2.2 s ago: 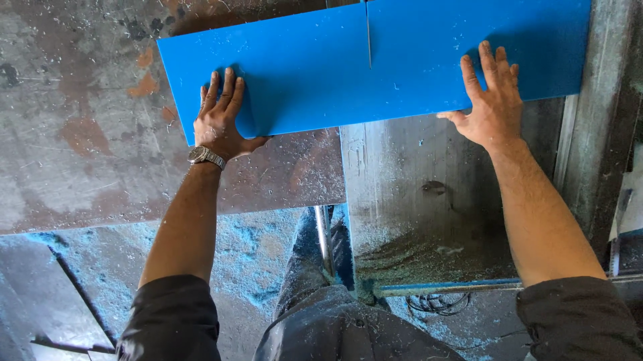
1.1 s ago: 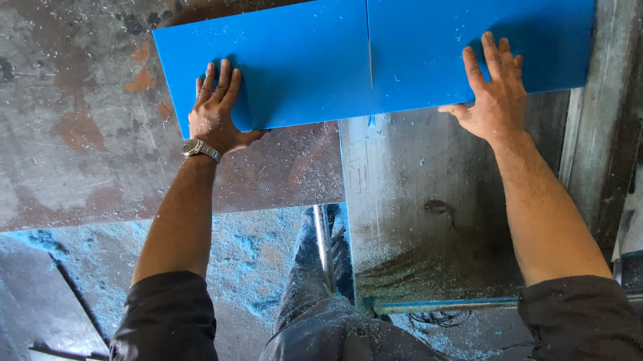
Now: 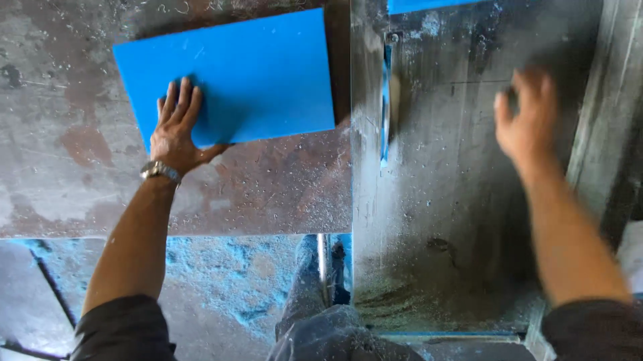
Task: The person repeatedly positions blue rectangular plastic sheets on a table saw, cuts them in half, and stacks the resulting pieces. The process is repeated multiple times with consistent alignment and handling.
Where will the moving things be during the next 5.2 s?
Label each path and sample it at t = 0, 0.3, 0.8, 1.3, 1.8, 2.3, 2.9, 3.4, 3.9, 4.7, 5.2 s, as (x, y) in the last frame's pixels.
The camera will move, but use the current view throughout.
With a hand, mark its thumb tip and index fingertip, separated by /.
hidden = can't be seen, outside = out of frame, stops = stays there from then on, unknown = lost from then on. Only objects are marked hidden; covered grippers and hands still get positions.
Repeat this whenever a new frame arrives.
blue rectangular plastic sheet: (229, 82) (230, 127) (245, 142) (254, 203) (439, 178) (477, 129) (470, 107) (463, 90) (473, 70) (467, 72) (471, 63)
left hand: (229, 145)/(196, 88) (235, 195)/(204, 155) (180, 201)/(171, 209) (179, 252)/(180, 262) (358, 197)/(341, 199) (401, 148)/(366, 141) (382, 159)/(356, 147) (443, 158)/(446, 102) (457, 141)/(466, 71) (477, 132)/(463, 74) (483, 122)/(465, 66)
right hand: (502, 99)/(517, 80) (405, 239)/(415, 224) (314, 159)/(348, 134) (346, 204)/(365, 187) (501, 209)/(487, 203) (504, 165)/(483, 180) (448, 168)/(469, 124) (450, 151)/(469, 91) (451, 138)/(479, 74) (441, 128)/(475, 71) (440, 122)/(478, 62)

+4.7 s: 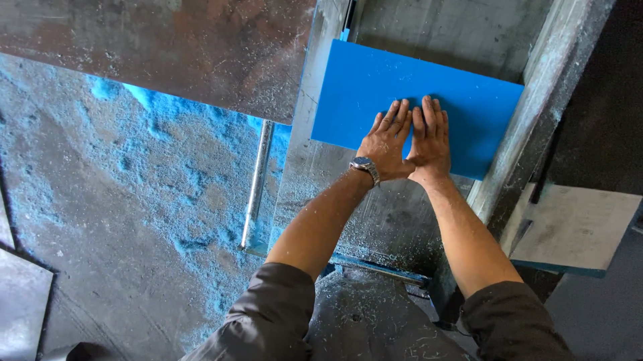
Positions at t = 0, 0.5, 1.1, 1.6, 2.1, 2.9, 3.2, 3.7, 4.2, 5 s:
blue rectangular plastic sheet: (414, 108) (418, 102) (415, 98) (421, 92) (425, 83) (429, 76) (427, 71) (428, 59) (475, 26) hidden
left hand: (413, 163)/(410, 109) (419, 155)/(413, 103) (414, 152)/(412, 98) (421, 145)/(419, 91) (423, 135)/(424, 83) (436, 124)/(426, 70) (434, 118)/(424, 66) (440, 98)/(430, 47) (336, 314)/(337, 299) (214, 335)/(217, 317)
right hand: (387, 152)/(418, 109) (388, 146)/(421, 103) (390, 141)/(417, 99) (395, 133)/(424, 91) (396, 126)/(429, 83) (399, 117)/(433, 72) (398, 113)/(433, 69) (407, 94)/(438, 51) (436, 66)/(450, 46) (320, 270)/(337, 255)

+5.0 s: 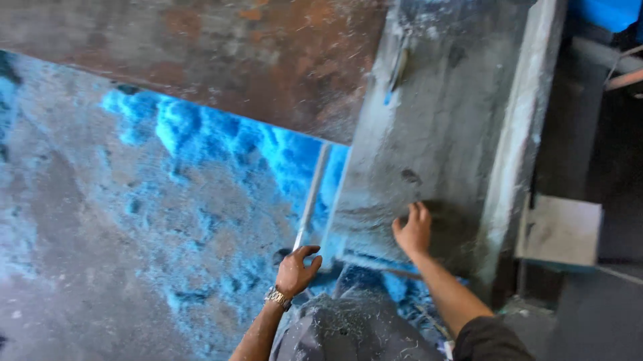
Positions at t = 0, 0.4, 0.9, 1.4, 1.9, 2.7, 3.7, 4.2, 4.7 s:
left hand: (319, 259)/(316, 248) (216, 277)/(219, 272) (219, 245)/(220, 240) (158, 129)/(158, 127) (147, 69)/(152, 70) (144, 15)/(150, 23) outside outside outside/(72, 10)
right hand: (396, 219)/(411, 202) (332, 220)/(345, 205) (257, 209)/(260, 199) (223, 117)/(233, 119) (212, 95)/(222, 99) (202, 30)/(214, 38) outside (301, 40)/(310, 16) (269, 48)/(256, 28)

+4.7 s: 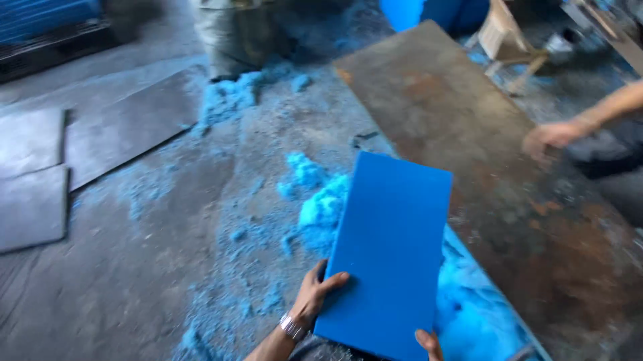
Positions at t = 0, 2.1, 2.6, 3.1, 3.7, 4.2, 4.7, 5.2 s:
stack of blue plastic sheets: (387, 256) outside outside outside outside outside outside outside
right hand: outside/(420, 341) outside outside outside outside outside outside outside

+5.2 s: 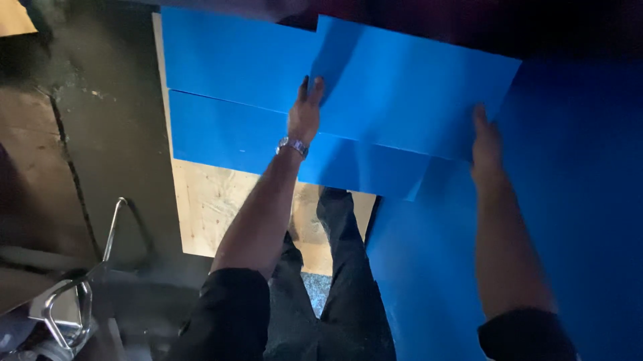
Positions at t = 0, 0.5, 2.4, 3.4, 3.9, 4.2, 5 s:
stack of blue plastic sheets: (410, 90) (431, 69) hidden hidden hidden hidden hidden
left hand: (310, 97)/(315, 76) (336, 134)/(333, 134) outside outside outside outside outside
right hand: (480, 107)/(490, 115) (440, 188)/(442, 180) outside outside outside outside outside

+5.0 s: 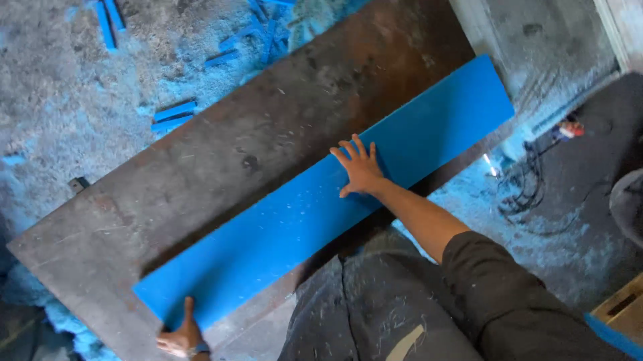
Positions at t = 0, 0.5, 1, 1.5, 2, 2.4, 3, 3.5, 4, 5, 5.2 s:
long blue plastic sheet: (332, 196) (375, 174) (407, 159) (447, 144) (450, 103) (439, 103) (421, 96) (405, 101) (406, 87) (408, 83) (412, 68)
left hand: (187, 304)/(164, 332) (235, 301)/(218, 317) (306, 283)/(264, 306) (447, 190)/(414, 151) (438, 169)/(416, 116) (431, 148)/(414, 114) (243, 229)/(224, 258) (238, 232)/(231, 262) (236, 226)/(234, 251) (241, 216)/(237, 242) (243, 204)/(233, 232)
right hand: (342, 199)/(333, 150) (406, 170)/(419, 128) (439, 144)/(449, 104) (475, 76)/(481, 80) (511, 14)/(505, 27) (535, 88)/(529, 105) (492, 68)/(492, 80) (470, 65)/(483, 69) (463, 48)/(471, 46) (463, 47)/(475, 51) (468, 41)/(483, 49)

